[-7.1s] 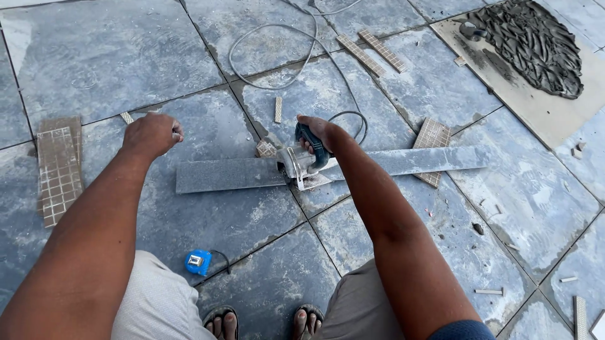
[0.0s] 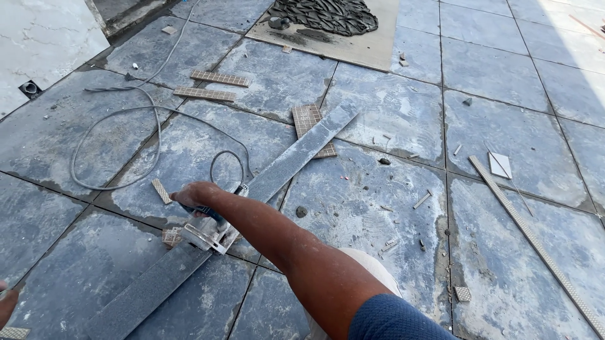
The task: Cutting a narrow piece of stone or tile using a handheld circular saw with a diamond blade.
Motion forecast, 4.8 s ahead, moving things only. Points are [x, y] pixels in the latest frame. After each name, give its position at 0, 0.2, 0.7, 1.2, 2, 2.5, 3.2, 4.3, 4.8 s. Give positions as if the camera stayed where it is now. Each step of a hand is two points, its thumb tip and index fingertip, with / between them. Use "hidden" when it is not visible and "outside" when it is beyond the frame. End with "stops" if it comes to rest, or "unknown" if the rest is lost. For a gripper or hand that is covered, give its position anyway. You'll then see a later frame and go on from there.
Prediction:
left hand: [30, 274]/[16, 278] [24, 277]/[18, 289] [7, 285]/outside [27, 290]/[18, 296] [12, 289]/[2, 293] [16, 279]/[3, 292] [24, 277]/[14, 287] [31, 273]/[21, 286] [22, 272]/[16, 276]

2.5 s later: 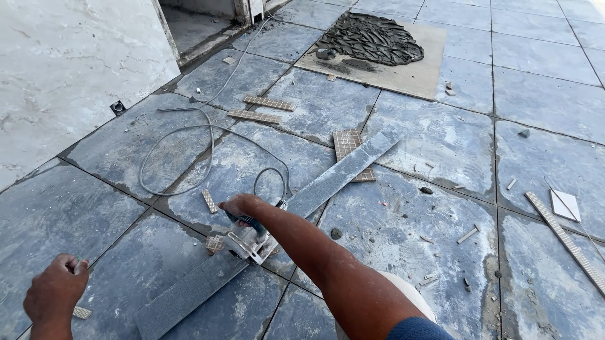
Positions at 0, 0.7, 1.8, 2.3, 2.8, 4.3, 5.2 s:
left hand: [86, 263]/[75, 273] [92, 263]/[83, 270] [98, 259]/[89, 270] [91, 258]/[86, 261] [104, 264]/[91, 276] [98, 266]/[89, 270] [92, 262]/[85, 268]

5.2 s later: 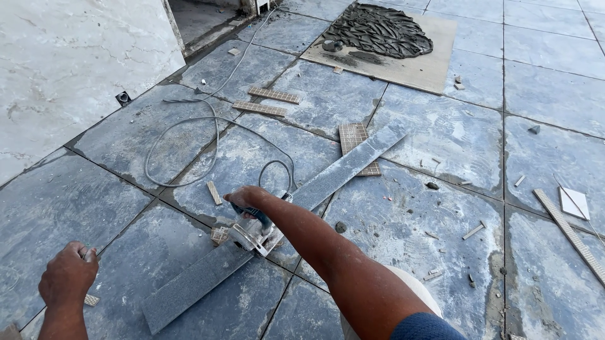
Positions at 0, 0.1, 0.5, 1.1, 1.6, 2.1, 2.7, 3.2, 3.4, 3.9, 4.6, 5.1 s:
left hand: [95, 253]/[87, 259] [94, 253]/[86, 257] [99, 256]/[93, 261] [107, 255]/[97, 263] [108, 256]/[99, 260] [108, 261]/[102, 264] [104, 264]/[99, 263] [112, 264]/[104, 267] [113, 261]/[105, 266] [111, 250]/[100, 258] [102, 251]/[93, 253] [107, 259]/[96, 260]

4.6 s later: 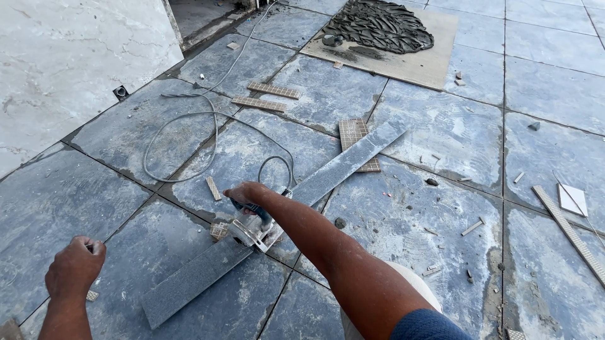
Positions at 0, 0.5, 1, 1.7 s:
left hand: [99, 246]/[91, 248] [105, 253]/[94, 255] [109, 248]/[101, 252] [110, 255]/[104, 257]

